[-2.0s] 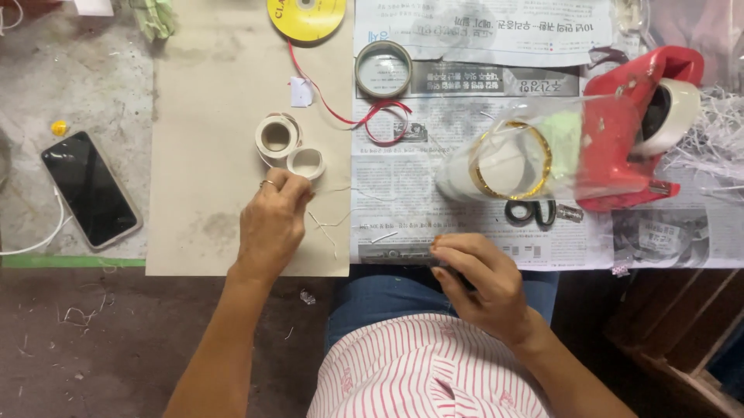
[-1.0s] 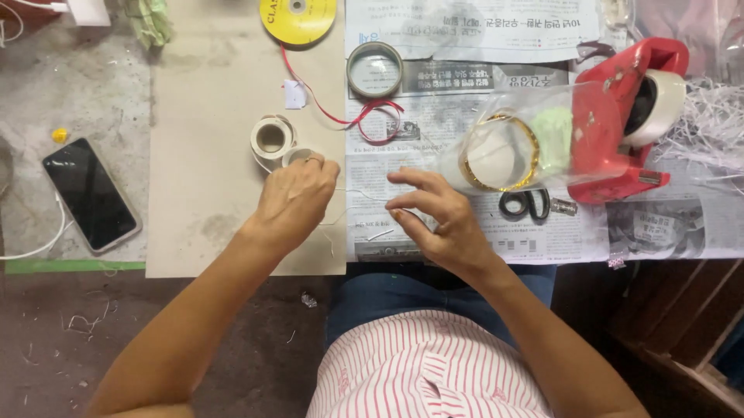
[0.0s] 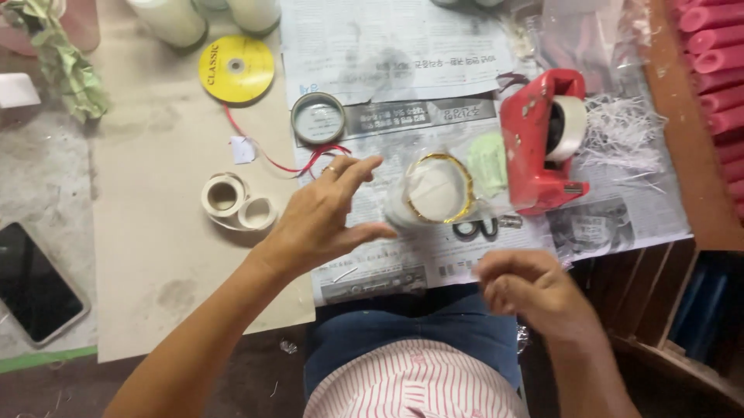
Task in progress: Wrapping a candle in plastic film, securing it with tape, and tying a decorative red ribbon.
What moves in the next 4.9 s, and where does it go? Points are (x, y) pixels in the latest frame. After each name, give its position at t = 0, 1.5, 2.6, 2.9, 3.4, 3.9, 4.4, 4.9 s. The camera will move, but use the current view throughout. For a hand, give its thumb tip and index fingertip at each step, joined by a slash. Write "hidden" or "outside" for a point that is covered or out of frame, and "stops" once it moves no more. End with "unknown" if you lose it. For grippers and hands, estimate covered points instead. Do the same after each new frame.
white glass candle with gold rim in clear plastic wrap: (430, 193) (437, 199) (440, 196) (437, 190) (436, 193) (437, 196) (435, 191) (503, 213)
piece of white string: hidden (469, 154) hidden hidden (467, 166) (465, 172) (463, 178) hidden
left hand: (392, 231)/(381, 157) (467, 204)/(473, 178) (454, 192)/(452, 195) (454, 186)/(446, 188) (454, 184)/(447, 193) (454, 186)/(441, 191) (441, 175)/(436, 187) (512, 198)/(507, 212)
right hand: (488, 276)/(477, 266) (440, 184)/(433, 186) (468, 188)/(459, 188) (502, 158)/(481, 190) (490, 170)/(468, 168) (457, 170)/(454, 167) (473, 190)/(464, 191) (443, 260)/(444, 276)

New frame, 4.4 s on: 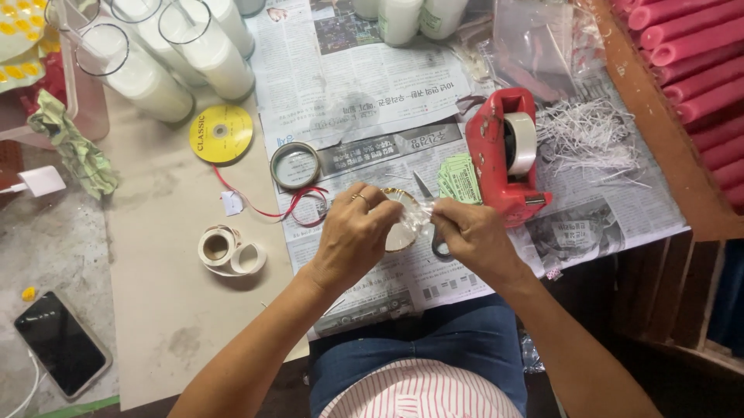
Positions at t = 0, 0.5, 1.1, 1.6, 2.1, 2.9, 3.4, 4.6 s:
white glass candle with gold rim in clear plastic wrap: (396, 222) (449, 239) (438, 358) (441, 195) outside (392, 232) (394, 225) (403, 231)
piece of white string: (425, 206) hidden hidden hidden (598, 263) (404, 202) (397, 208) (404, 257)
left hand: (397, 207)/(395, 219) (450, 225)/(449, 238) (431, 369)/(422, 344) (440, 167)/(443, 178) unknown
right hand: (431, 217)/(422, 219) (414, 286)/(418, 301) (450, 271)/(424, 272) (438, 242)/(430, 246) (463, 264)/(480, 271) (411, 203)/(410, 208) (407, 167)/(409, 189) (415, 268)/(413, 284)

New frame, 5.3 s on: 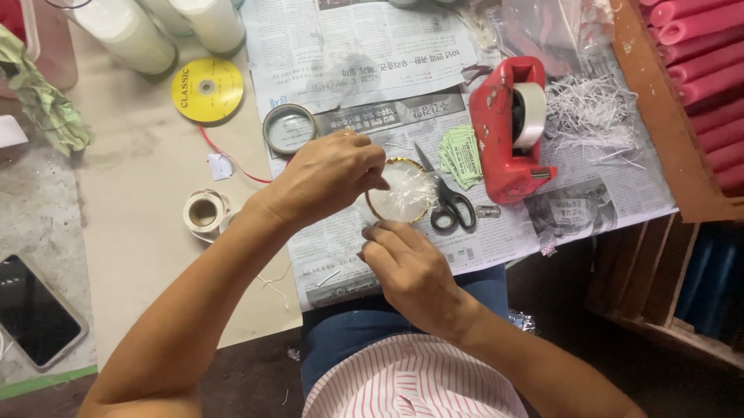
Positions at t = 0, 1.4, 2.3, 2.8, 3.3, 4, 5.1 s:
black-handled scissors: (445, 200) (445, 200) (445, 200) (445, 200) (445, 200) (445, 200) (437, 275)
piece of white string: (379, 217) (378, 156) (373, 164) (402, 189) (395, 175) (385, 195) (375, 158)
left hand: (386, 184)/(372, 176) (376, 168)/(382, 165) (371, 165)/(370, 173) (350, 196)/(346, 208) (364, 165)/(367, 171) (392, 231)/(391, 225) (365, 158)/(362, 161)
right hand: (359, 246)/(366, 251) (386, 153)/(389, 162) (382, 171)/(390, 172) (461, 181)/(463, 190) (438, 122)/(437, 143) (391, 104)/(386, 120) (471, 326)/(425, 286)

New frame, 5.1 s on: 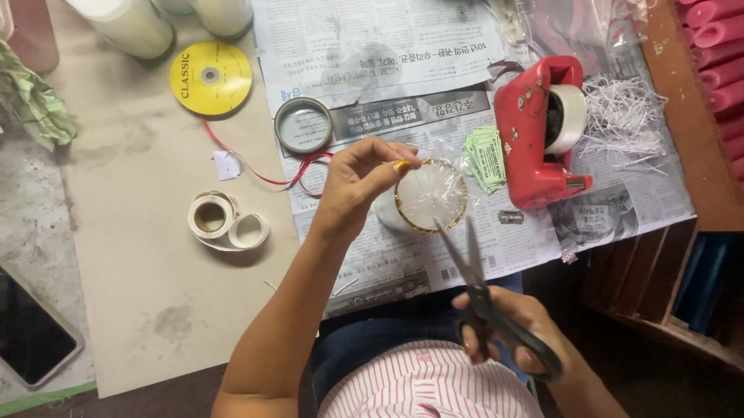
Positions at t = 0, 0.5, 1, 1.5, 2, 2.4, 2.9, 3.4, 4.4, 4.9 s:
black-handled scissors: (482, 296) (449, 251) (445, 246) (465, 271) (468, 253) (476, 242) (464, 228) (469, 225) stops
thin red ribbon: (298, 175) (298, 175) (298, 175) (298, 175) (298, 175) (298, 175) (303, 167) (365, 213) (443, 224) (436, 184)
piece of white string: (421, 170) (413, 198) (409, 230) (356, 255) (320, 272) (298, 283) (287, 284) (275, 285) stops
left hand: (406, 167)/(401, 170) (396, 198)/(395, 202) (387, 206)/(386, 211) (419, 180)/(415, 174) (388, 217)/(380, 221) (291, 291)/(282, 265) (303, 179)/(294, 179) (350, 223)/(351, 222) (433, 233)/(437, 224) (421, 200)/(437, 187)
right hand: (525, 356)/(460, 302) (473, 293)/(431, 262) (469, 292)/(429, 261) (504, 311)/(444, 279) (496, 304)/(456, 259) (480, 264)/(479, 226) (463, 264)/(470, 236) (387, 267)/(373, 247) (467, 220)/(457, 218) (462, 181)/(464, 179)

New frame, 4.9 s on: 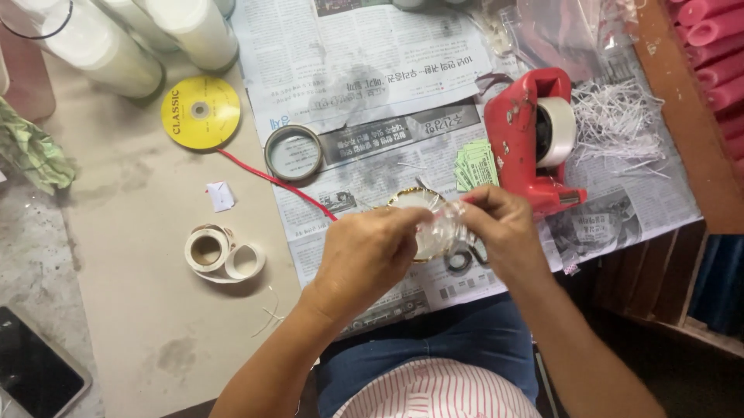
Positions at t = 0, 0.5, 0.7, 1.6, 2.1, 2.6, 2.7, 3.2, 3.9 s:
black-handled scissors: (463, 246) (463, 246) (463, 246) (463, 246) (463, 246) (463, 246) (463, 246) (453, 239) (447, 311)
thin red ribbon: (424, 216) (402, 215) (400, 208) (387, 201) (401, 178) (407, 179) (408, 182) (371, 173) (400, 224)
left hand: (410, 232)/(425, 219) (399, 209)/(401, 210) (409, 186)/(405, 189) (404, 224)/(401, 208) (407, 207)/(403, 222) (415, 229)/(408, 245) (415, 230)/(407, 243) (439, 256)/(420, 198) (390, 220)/(381, 226)
right hand: (452, 207)/(455, 204) (417, 210)/(414, 212) (423, 221)/(412, 224) (420, 210)/(408, 210) (412, 189)/(405, 185) (412, 167)/(407, 164) (411, 167)/(405, 164) (462, 253)/(463, 232) (470, 354)/(426, 308)

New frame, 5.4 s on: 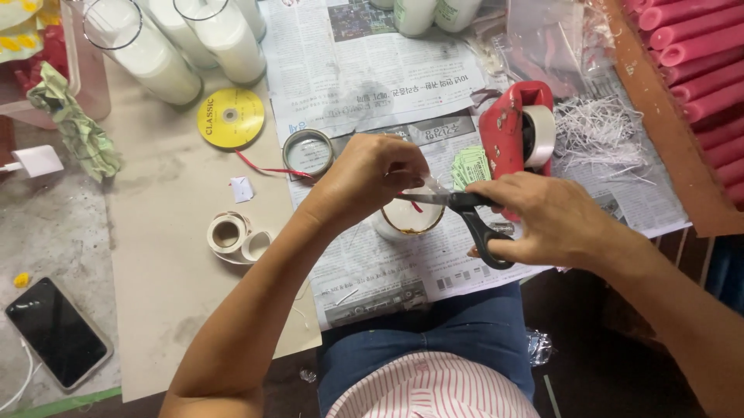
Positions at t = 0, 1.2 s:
black-handled scissors: (463, 206) (447, 250)
left hand: (420, 181)/(425, 181) (434, 243)/(381, 170)
right hand: (489, 245)/(470, 189) (446, 258)/(453, 235)

